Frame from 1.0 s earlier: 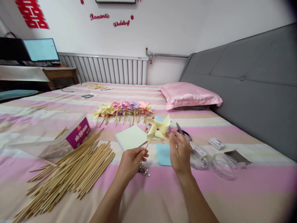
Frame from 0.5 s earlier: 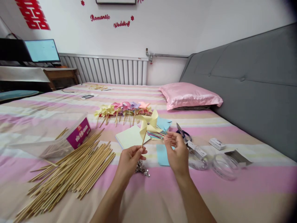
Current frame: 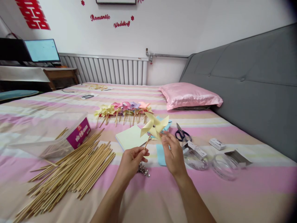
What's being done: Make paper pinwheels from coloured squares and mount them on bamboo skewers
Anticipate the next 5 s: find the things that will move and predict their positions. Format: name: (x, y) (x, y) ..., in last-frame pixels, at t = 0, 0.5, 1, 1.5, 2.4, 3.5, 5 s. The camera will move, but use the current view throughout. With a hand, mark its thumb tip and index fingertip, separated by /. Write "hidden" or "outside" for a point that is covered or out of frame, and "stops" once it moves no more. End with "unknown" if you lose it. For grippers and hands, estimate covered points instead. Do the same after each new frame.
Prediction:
yellow paper pinwheel on a bamboo skewer: (154, 126) (153, 126) (151, 125) (149, 125) (148, 124) (146, 123) (148, 124)
left hand: (149, 149)/(149, 152) (148, 149)/(148, 151) (147, 148)/(147, 150) (146, 148)/(146, 150) stops
right hand: (164, 137)/(159, 133) (167, 135)/(164, 135) (166, 136)/(164, 136) (165, 137)/(161, 138) (160, 141)/(158, 144) (160, 142)/(157, 145) (160, 141)/(160, 136)

